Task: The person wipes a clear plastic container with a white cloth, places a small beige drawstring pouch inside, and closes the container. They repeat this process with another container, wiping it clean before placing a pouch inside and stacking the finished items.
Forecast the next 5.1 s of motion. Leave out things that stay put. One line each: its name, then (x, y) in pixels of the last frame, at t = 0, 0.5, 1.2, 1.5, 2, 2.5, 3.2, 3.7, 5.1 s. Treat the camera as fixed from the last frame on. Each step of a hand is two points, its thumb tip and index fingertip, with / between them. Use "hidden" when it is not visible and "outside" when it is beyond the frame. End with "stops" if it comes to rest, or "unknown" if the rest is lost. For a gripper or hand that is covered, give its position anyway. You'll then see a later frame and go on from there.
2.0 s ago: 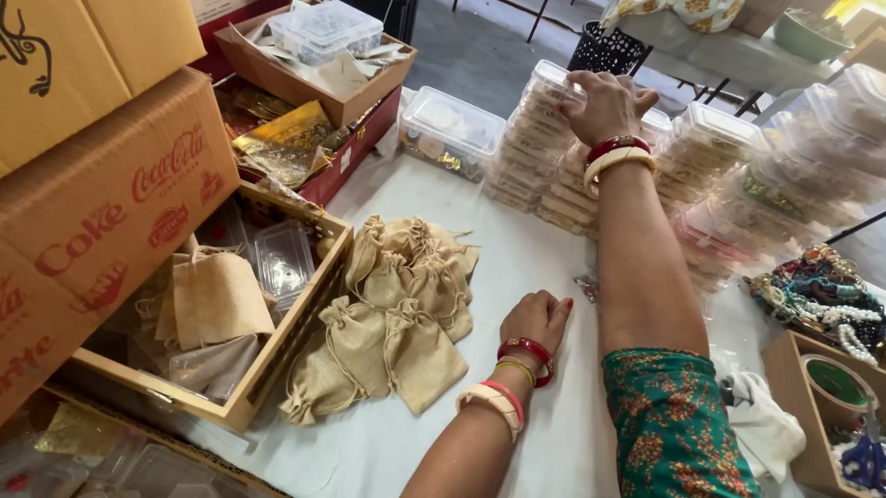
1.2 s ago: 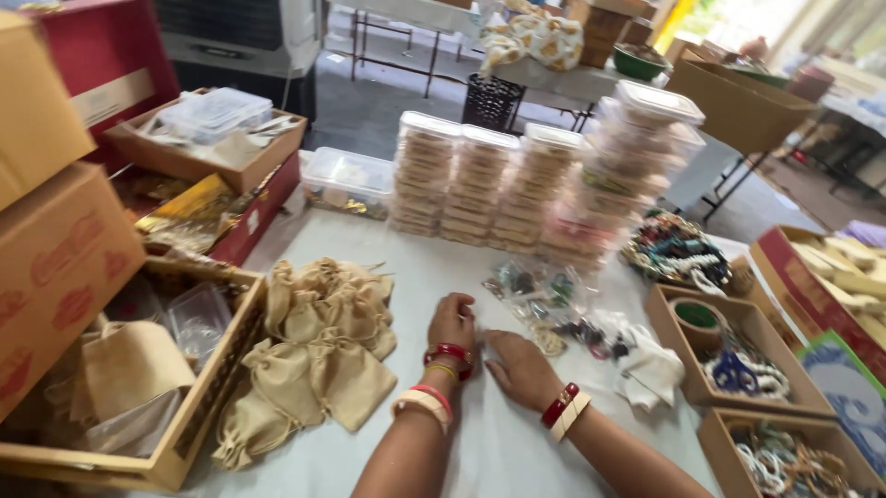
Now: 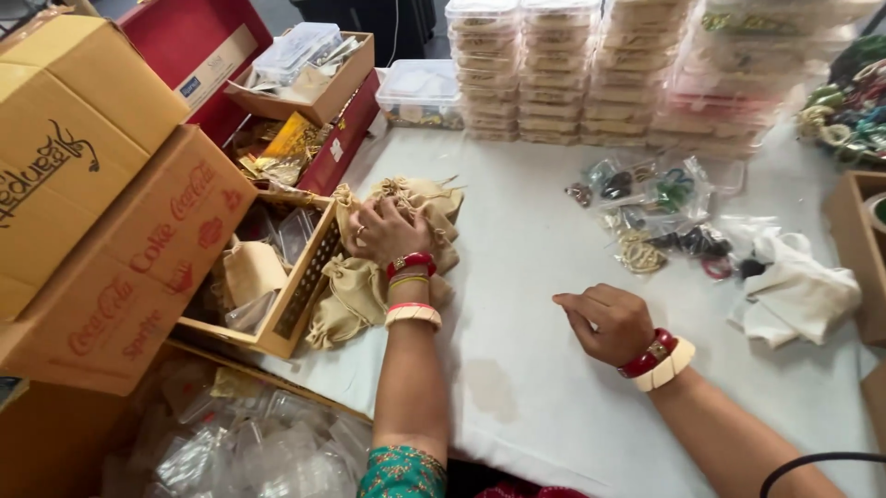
clear plastic container with hinged lid: hidden hidden hidden hidden (310, 447) (556, 279) (561, 280) (584, 299) (566, 289)
white cloth: (795, 295) (795, 295) (795, 295) (795, 295) (795, 295) (795, 295) (795, 295) (795, 295) (655, 299)
left hand: (416, 211)/(386, 203) (461, 193)/(434, 187) (300, 452)/(276, 431) (353, 473)/(307, 445) (289, 457)/(296, 420) (532, 281)/(539, 250) (527, 307)/(549, 242) (558, 336)/(568, 259) (560, 331)/(560, 268)
right hand: (568, 304)/(559, 300) (557, 299)/(548, 295) (547, 283)/(536, 279) (544, 284)/(535, 282) (539, 291)/(530, 291) (601, 264)/(592, 256) (586, 292)/(579, 261) (620, 245)/(647, 206) (557, 321)/(557, 312)

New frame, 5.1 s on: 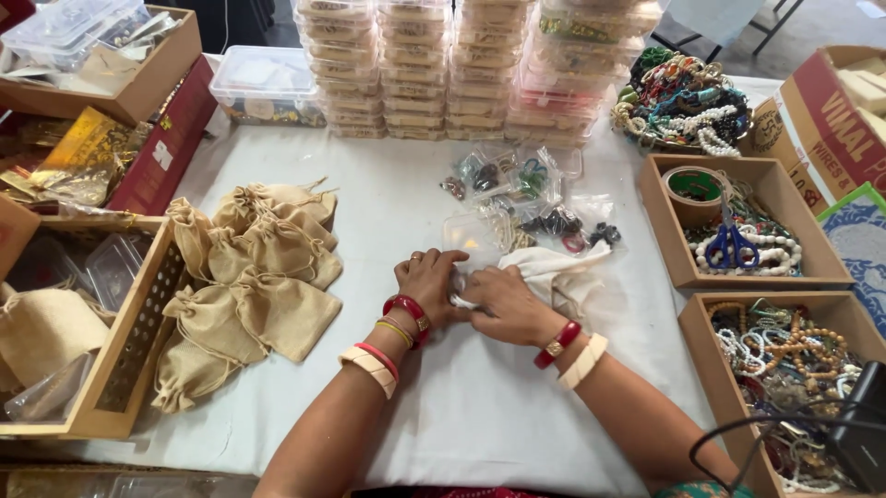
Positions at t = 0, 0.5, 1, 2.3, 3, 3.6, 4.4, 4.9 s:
clear plastic container with hinged lid: (473, 277) (485, 281) (504, 292) (505, 304) (501, 309) (516, 312) (526, 318) (521, 307)
white cloth: (554, 274) (574, 269) (553, 263) (563, 231) (558, 252) (559, 252) (562, 248) (571, 259)
left hand: (474, 319)/(465, 257) (477, 319)/(471, 261) (494, 328)/(495, 306) (472, 273)/(475, 301) (504, 358)/(482, 268) (509, 335)/(492, 265) (517, 345)/(477, 328) (513, 336)/(471, 322)
right hand: (472, 310)/(470, 301) (497, 301)/(508, 299) (582, 224)/(554, 236) (561, 221)/(565, 206) (497, 296)/(483, 287) (529, 284)/(502, 274) (522, 270)/(508, 260) (546, 294)/(541, 288)

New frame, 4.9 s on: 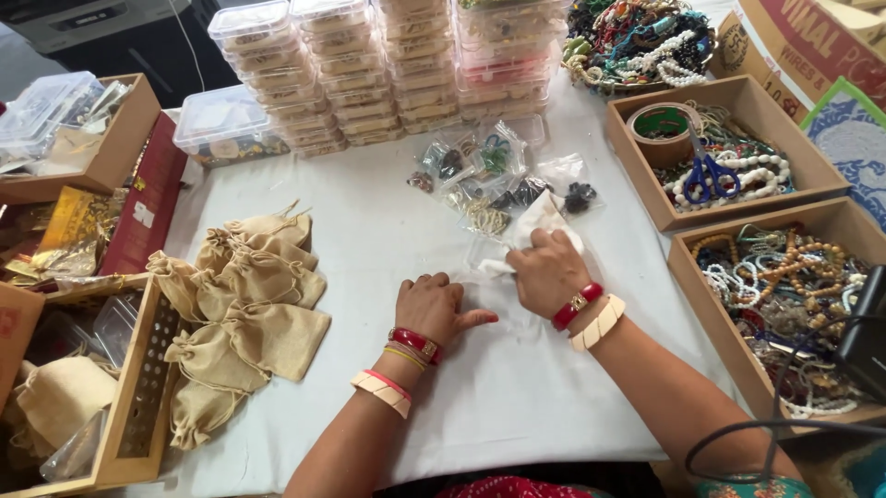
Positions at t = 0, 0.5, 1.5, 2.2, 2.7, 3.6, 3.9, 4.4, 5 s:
clear plastic container with hinged lid: (498, 290) (493, 287) (482, 311) (497, 324) (465, 273) (487, 294) (493, 295) stops
white cloth: (537, 232) (590, 233) (523, 250) (510, 250) (585, 218) (621, 243) stops
left hand: (494, 321)/(454, 315) (488, 309)/(458, 292) (465, 292)/(474, 292) (468, 317)/(485, 306) (444, 311)/(461, 272) (481, 338)/(455, 266) (492, 331)/(442, 258) (499, 330)/(445, 254) (492, 332)/(449, 261)
right hand: (521, 272)/(516, 267) (607, 192)/(606, 184) (527, 219)/(517, 215) (516, 247)/(501, 242) (600, 205)/(612, 202) (495, 290)/(507, 217) (503, 252)/(508, 242) (502, 257)/(518, 251) (503, 244)/(509, 241)

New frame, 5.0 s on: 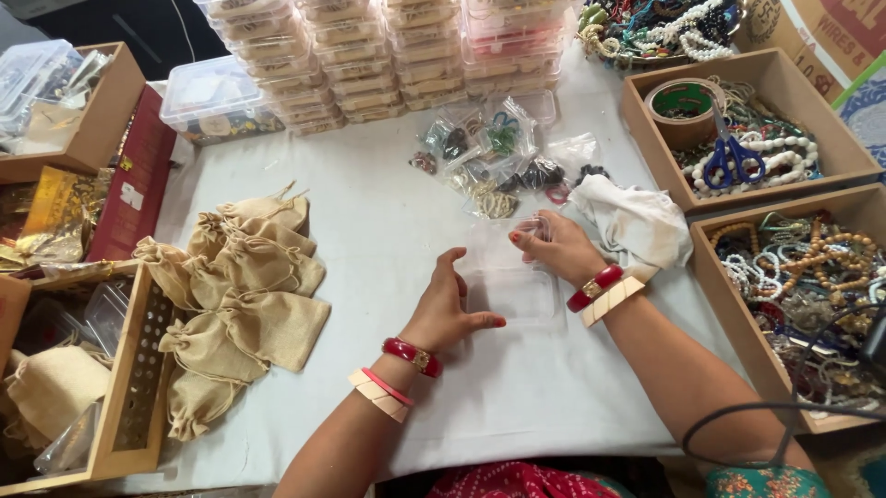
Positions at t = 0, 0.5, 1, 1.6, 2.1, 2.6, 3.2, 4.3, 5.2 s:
clear plastic container with hinged lid: (508, 290) (507, 283) (514, 287) (527, 278) (516, 284) (502, 300) stops
small beige drawstring pouch: hidden hidden hidden hidden hidden (235, 286) (459, 249) (526, 272) (504, 259)
left hand: (502, 325)/(457, 250) (512, 320)/(458, 247) (511, 323)/(455, 249) (496, 297)/(452, 240) (455, 213)/(441, 199) (226, 250)/(206, 268) (431, 231)/(406, 219) (499, 265)/(495, 243) (480, 250)/(485, 247)
right hand: (515, 233)/(520, 229) (497, 243)/(507, 238) (540, 218)/(552, 187) (514, 307)/(503, 255) (514, 319)/(489, 265) (504, 275)/(501, 255) (515, 269)/(521, 222) (562, 218)/(548, 218) (532, 245)/(516, 223)

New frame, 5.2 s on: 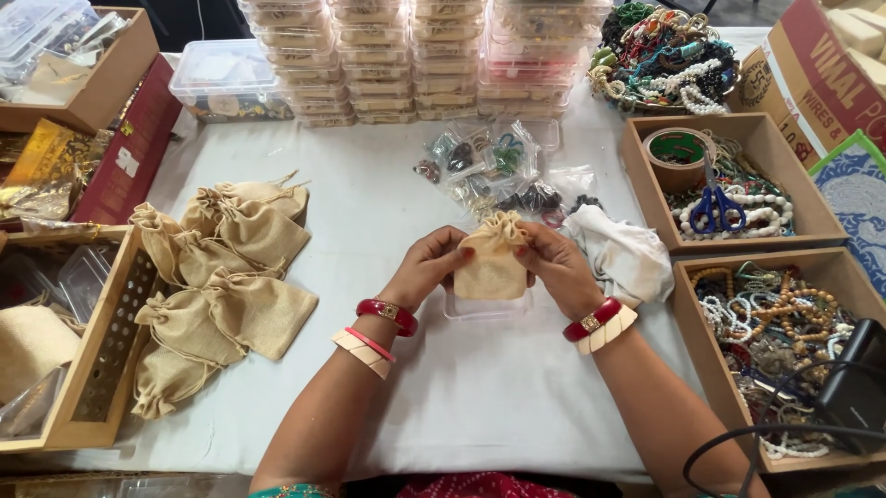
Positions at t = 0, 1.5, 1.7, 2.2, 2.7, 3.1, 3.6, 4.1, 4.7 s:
small beige drawstring pouch: (490, 261) (473, 295) (476, 305) (480, 303) (481, 299) (477, 304) (478, 303) (480, 298) (473, 288)
left hand: (468, 250)/(473, 249) (458, 270)/(464, 250) (472, 269)/(486, 261) (472, 293)/(482, 270) (472, 295)/(470, 211) (472, 298)/(480, 244) (468, 309)/(469, 287) (467, 311)/(449, 268) (448, 316)/(456, 253)
right hand: (517, 251)/(505, 229) (492, 309)/(484, 295) (499, 308)/(481, 301) (503, 294)/(501, 279) (493, 276)/(492, 268) (485, 350)/(481, 292) (488, 349)/(483, 294) (513, 256)/(527, 229) (503, 313)/(494, 306)

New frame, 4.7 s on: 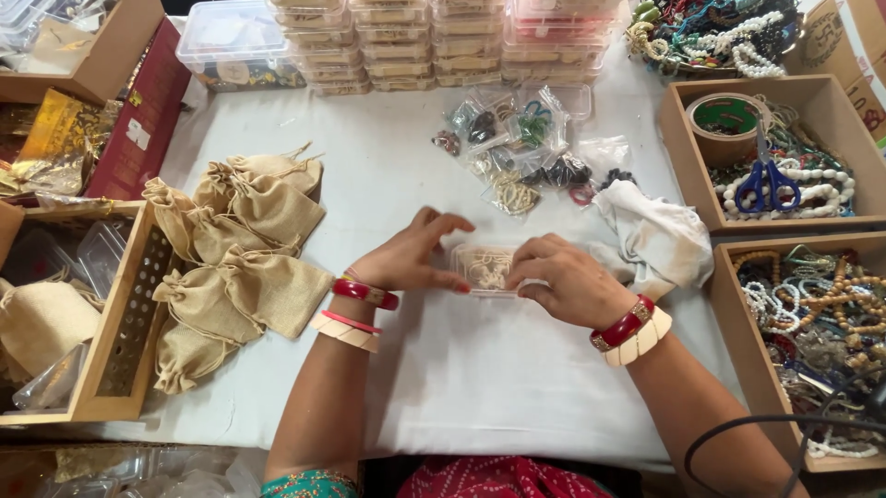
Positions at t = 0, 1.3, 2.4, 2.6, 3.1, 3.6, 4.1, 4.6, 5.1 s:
clear plastic container with hinged lid: (491, 270) (487, 270) (485, 269) (484, 268) (481, 271) (442, 150) outside outside outside
small beige drawstring pouch: (490, 270) (486, 269) (484, 266) (484, 266) (479, 270) (439, 150) outside outside outside
left hand: (463, 298)/(472, 232) (460, 301)/(467, 244) (456, 298)/(475, 243) (461, 297)/(474, 245) (439, 234)/(440, 205) (413, 181)/(405, 176) (421, 186)/(406, 172) stops
right hand: (521, 297)/(512, 289) (522, 302)/(520, 280) (510, 305)/(521, 280) (511, 302)/(517, 281) (510, 301)/(514, 252) (468, 185)/(472, 119) outside outside (418, 99)/(399, 69)

